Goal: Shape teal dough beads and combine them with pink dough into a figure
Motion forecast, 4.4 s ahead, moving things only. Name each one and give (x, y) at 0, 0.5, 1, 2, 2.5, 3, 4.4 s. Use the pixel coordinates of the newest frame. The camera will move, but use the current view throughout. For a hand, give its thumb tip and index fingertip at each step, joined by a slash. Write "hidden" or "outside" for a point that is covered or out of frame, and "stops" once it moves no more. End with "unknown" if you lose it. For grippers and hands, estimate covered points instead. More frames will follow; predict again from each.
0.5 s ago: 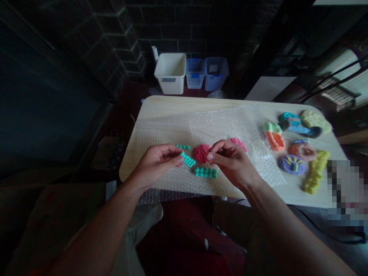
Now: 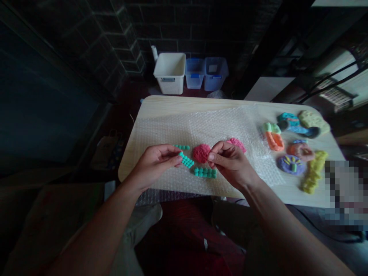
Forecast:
right hand: (207, 156)/(213, 157) (206, 156)/(211, 159) (210, 143)/(210, 162) (209, 145)/(204, 156) (207, 149)/(201, 151) (204, 155)/(200, 154) (206, 157)/(209, 160)

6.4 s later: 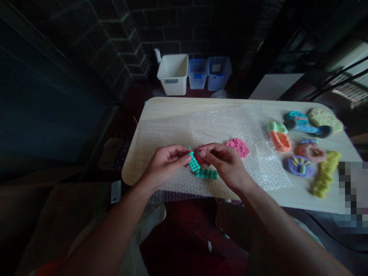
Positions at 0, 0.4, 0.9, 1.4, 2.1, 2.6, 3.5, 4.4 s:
right hand: (199, 152)/(197, 155) (196, 160)/(197, 153) (194, 158)/(195, 156) stops

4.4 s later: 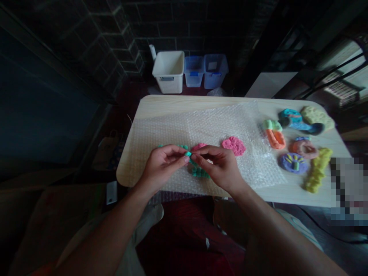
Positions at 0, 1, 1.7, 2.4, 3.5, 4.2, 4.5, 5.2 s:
teal slab of small dough beads: (191, 159) (190, 168) (186, 158) (172, 167) hidden hidden (174, 167) (174, 167)
left hand: (193, 159)/(188, 154) (191, 159)/(193, 157) (174, 146)/(173, 148) (165, 149)/(167, 148) (183, 167)/(182, 168) (183, 170)/(181, 174) (155, 145)/(154, 147) (166, 161)/(167, 157)
right hand: (192, 157)/(189, 157) (195, 161)/(190, 160) (191, 161)/(189, 160) (180, 165)/(177, 169) (181, 168)/(180, 168) (185, 168)/(183, 169) (201, 148)/(201, 147) (193, 149)/(191, 147)

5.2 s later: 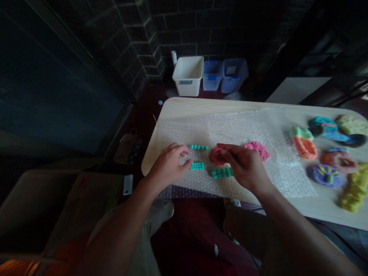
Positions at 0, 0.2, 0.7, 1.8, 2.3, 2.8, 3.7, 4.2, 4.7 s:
teal slab of small dough beads: (197, 166) (196, 165) (199, 161) (199, 160) (200, 161) (200, 162) (200, 162) (199, 162) (204, 162)
left hand: (188, 160)/(189, 156) (194, 169)/(193, 164) (197, 163)/(196, 159) (198, 163)/(197, 159) (198, 164)/(197, 160) (198, 164)/(197, 160) (199, 165)/(197, 161) (198, 165)/(197, 161) (205, 165)/(203, 161)
right hand: (219, 150)/(214, 148) (215, 152)/(217, 161) (222, 147)/(216, 155) (217, 153)/(213, 152) (213, 158)/(217, 160) (213, 160)/(217, 161) (216, 149)/(215, 164) (217, 152)/(213, 157) (212, 160)/(213, 157)

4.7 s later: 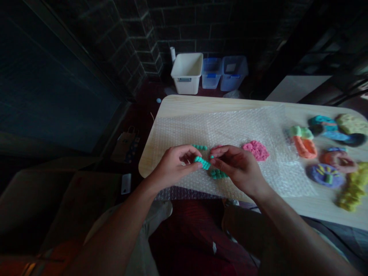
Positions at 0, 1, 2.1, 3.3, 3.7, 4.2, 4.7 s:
left hand: (203, 165)/(201, 160) (202, 163)/(201, 158) (202, 162)/(201, 158) (208, 163)/(207, 159) stops
right hand: (210, 161)/(211, 157) (222, 149)/(218, 158) (216, 152)/(213, 150) (210, 161)/(207, 160) stops

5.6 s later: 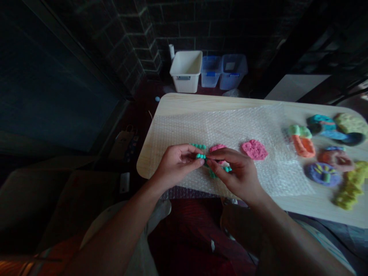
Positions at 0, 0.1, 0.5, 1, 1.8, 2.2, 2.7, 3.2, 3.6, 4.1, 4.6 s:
teal slab of small dough beads: (202, 157) (202, 157) (203, 158) (198, 164) stops
small teal dough lump: hidden hidden hidden (178, 151) (203, 159) (204, 161) (205, 160) (195, 156) (189, 154) (183, 151) (186, 157)
left hand: (206, 162)/(203, 156) (206, 162)/(203, 156) (197, 148)/(192, 147) (180, 154)/(182, 150) (208, 165)/(203, 156) (208, 165)/(207, 160) (206, 159)/(202, 159) (204, 167)/(200, 164) (180, 141)/(181, 139) (183, 153)/(188, 152) (187, 160)/(188, 157)
right hand: (209, 162)/(204, 162) (208, 163)/(204, 161) (205, 166)/(204, 156) (201, 168)/(199, 162) (206, 164)/(204, 159) (206, 164)/(206, 163) (205, 165)/(201, 160) (209, 162)/(204, 164) (240, 138)/(235, 138) (239, 144)/(238, 144) (239, 148)/(241, 152)

